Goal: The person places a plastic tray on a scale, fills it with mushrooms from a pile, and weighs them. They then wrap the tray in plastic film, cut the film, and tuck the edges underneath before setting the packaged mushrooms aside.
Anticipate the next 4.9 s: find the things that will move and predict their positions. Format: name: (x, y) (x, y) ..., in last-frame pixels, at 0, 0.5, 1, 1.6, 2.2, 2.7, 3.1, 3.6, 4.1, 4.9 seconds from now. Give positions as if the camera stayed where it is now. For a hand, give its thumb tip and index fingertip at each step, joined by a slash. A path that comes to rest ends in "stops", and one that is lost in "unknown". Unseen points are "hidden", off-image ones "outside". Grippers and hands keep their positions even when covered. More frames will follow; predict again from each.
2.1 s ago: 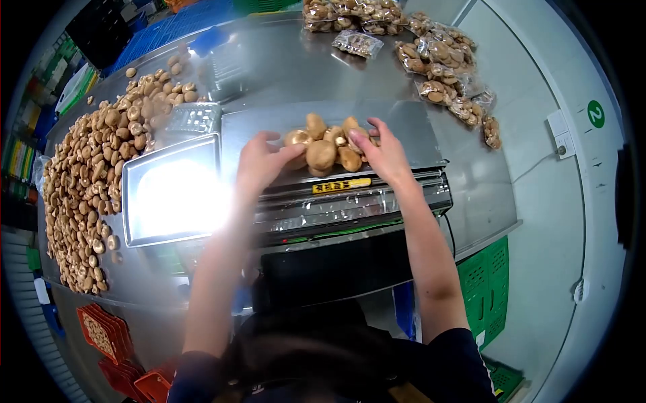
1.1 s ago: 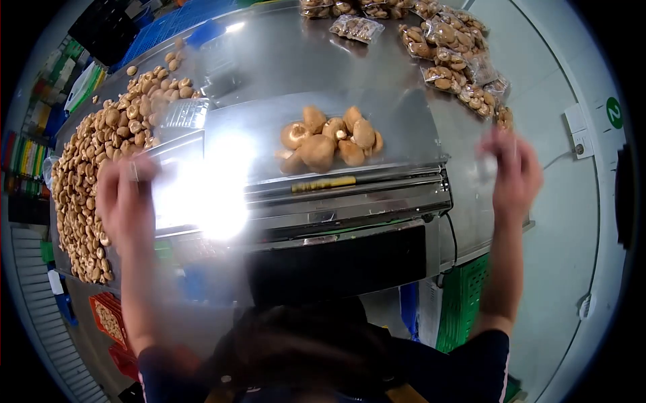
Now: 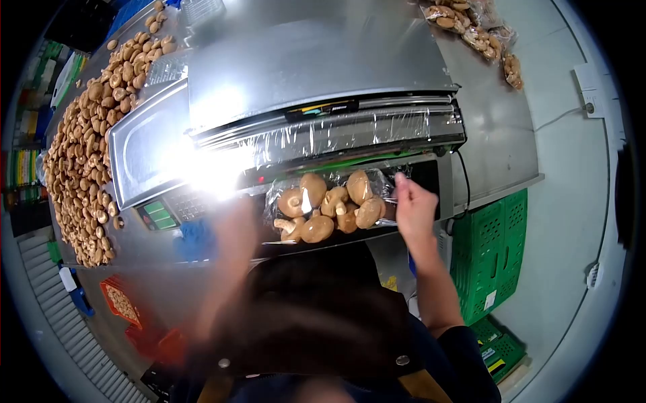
clear tray of mushrooms: (329, 207) (384, 250) (379, 251) (295, 271) (306, 345) (290, 335) (331, 196) hidden hidden hidden
clear tray of mushrooms: hidden hidden hidden hidden hidden hidden hidden (104, 98) (143, 84) (84, 247)
plastic film sheet with yellow label: (329, 205) (379, 252) (379, 251) (298, 268) (312, 343) (294, 328) (336, 190) hidden hidden hidden
left hand: (249, 198)/(245, 210) (219, 254)/(226, 268) (323, 269)/(324, 272) (208, 265)/(211, 271) (284, 326)/(285, 311) (285, 340)/(304, 328) (261, 273)/(274, 271) (150, 248)/(159, 247) (116, 242)/(119, 240) (86, 236)/(88, 233)
right hand: (399, 177)/(400, 194) (430, 219)/(428, 239) (430, 219)/(429, 237) (386, 236)/(392, 255) (277, 321)/(280, 323) (358, 303)/(335, 269) (382, 179)/(372, 158) (166, 84)/(179, 104) (171, 87)/(165, 57) (84, 226)/(94, 233)

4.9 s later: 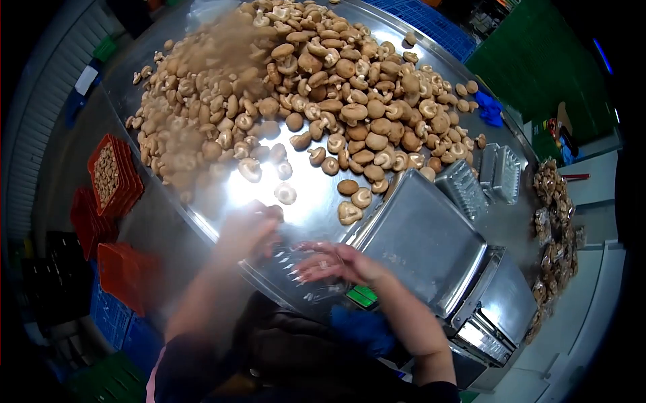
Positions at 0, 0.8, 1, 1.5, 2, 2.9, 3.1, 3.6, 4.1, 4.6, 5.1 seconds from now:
clear tray of mushrooms: (295, 270) (336, 143) (340, 138) (317, 160) (421, 242) (423, 252) (421, 250) (506, 309) (518, 321) (523, 328) (523, 328)
plastic film sheet with yellow label: hidden hidden hidden hidden hidden hidden hidden hidden (487, 342) (489, 341) (523, 357)
left hand: (274, 225)/(273, 218) (312, 130)/(318, 128) (311, 135)/(317, 129) (280, 161)/(277, 144) (381, 232)/(385, 219) (386, 239)/(396, 215) (383, 238)/(393, 217) (486, 303)/(498, 283) (502, 315)/(509, 299) (488, 340)/(498, 340) (538, 349)/(535, 348)
right hand: (328, 246)/(298, 244) (361, 154)/(362, 150) (362, 156)/(365, 148) (346, 181)/(357, 173) (439, 271)/(451, 262) (451, 284)/(467, 272) (440, 277)/(451, 264) (505, 328)/(515, 317) (516, 339)/(523, 330) (506, 358)/(510, 354) (543, 367)/(545, 363)

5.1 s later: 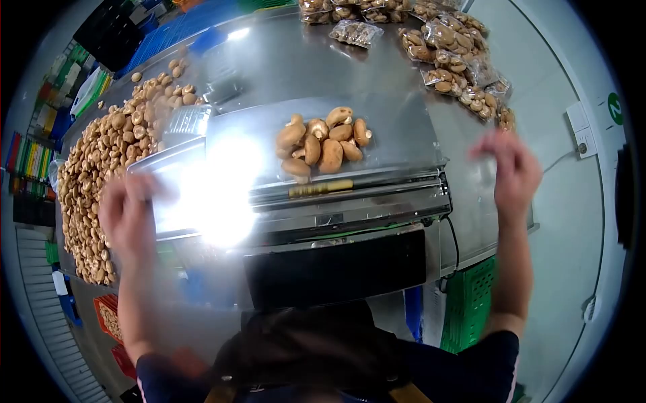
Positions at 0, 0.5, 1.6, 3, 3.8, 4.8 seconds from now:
clear tray of mushrooms: (323, 143) (334, 196) (299, 331) hidden hidden hidden
plastic film sheet with yellow label: (322, 186) (336, 193) (301, 328) hidden hidden hidden
heap of loose brown mushrooms: (103, 161) (103, 161) (103, 161) (103, 161) (119, 162) (111, 178)
left hand: (133, 187)/(147, 187) (283, 204)/(260, 188) (284, 317)/(285, 320) (101, 242)/(105, 238) (135, 160)/(133, 150) (111, 233)/(104, 225)
right hand: (484, 146)/(477, 136) (398, 168)/(403, 185) (307, 313)/(304, 317) (149, 116)/(157, 111) (142, 99)/(160, 95) (149, 98)/(165, 88)

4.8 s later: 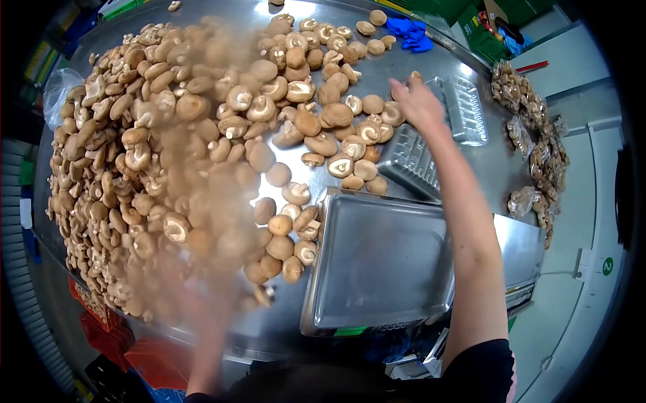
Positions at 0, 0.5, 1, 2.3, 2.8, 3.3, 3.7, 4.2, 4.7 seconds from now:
clear plastic tray: (412, 161) (412, 161) (412, 161) (412, 161) (412, 161) (412, 161) (406, 158) (413, 167) (263, 365)
heap of loose brown mushrooms: (202, 156) (207, 154) (189, 163) (172, 209) stops
single brown mushroom: hidden hidden (274, 313) (333, 298) (209, 372) hidden hidden hidden hidden
left hand: (219, 286)/(199, 268) (287, 281)/(289, 259) (252, 302)/(254, 282) outside/(270, 395) (190, 387)/(198, 384) outside/(281, 399) outside/(320, 401) (304, 401)/(311, 386) (232, 370)/(234, 366)
right hand: (392, 82)/(407, 84) (306, 113)/(323, 115) (339, 139)/(341, 133) (321, 371)/(310, 353) (299, 366)/(291, 358) (411, 228)/(413, 230) (421, 188)/(432, 147) (427, 188)/(448, 146) (285, 354)/(266, 365)

